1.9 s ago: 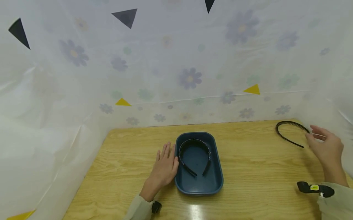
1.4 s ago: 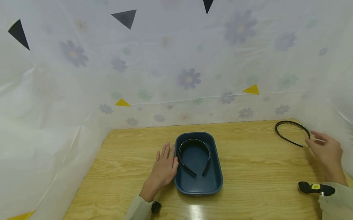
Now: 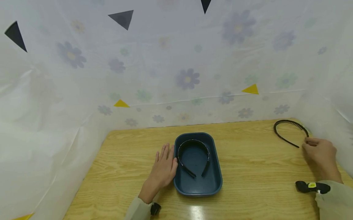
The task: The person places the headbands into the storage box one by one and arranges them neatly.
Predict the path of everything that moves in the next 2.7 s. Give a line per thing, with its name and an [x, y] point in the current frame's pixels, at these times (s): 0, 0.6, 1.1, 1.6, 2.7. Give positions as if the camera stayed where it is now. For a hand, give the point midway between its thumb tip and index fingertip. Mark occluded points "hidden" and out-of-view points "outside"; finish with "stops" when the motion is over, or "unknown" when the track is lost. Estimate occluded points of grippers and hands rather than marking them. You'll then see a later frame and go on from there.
black toothed headband: [291, 131] [290, 132] [290, 131] [290, 134] [284, 134]
right hand: [310, 142] [309, 142] [309, 142] [310, 142] [303, 139]

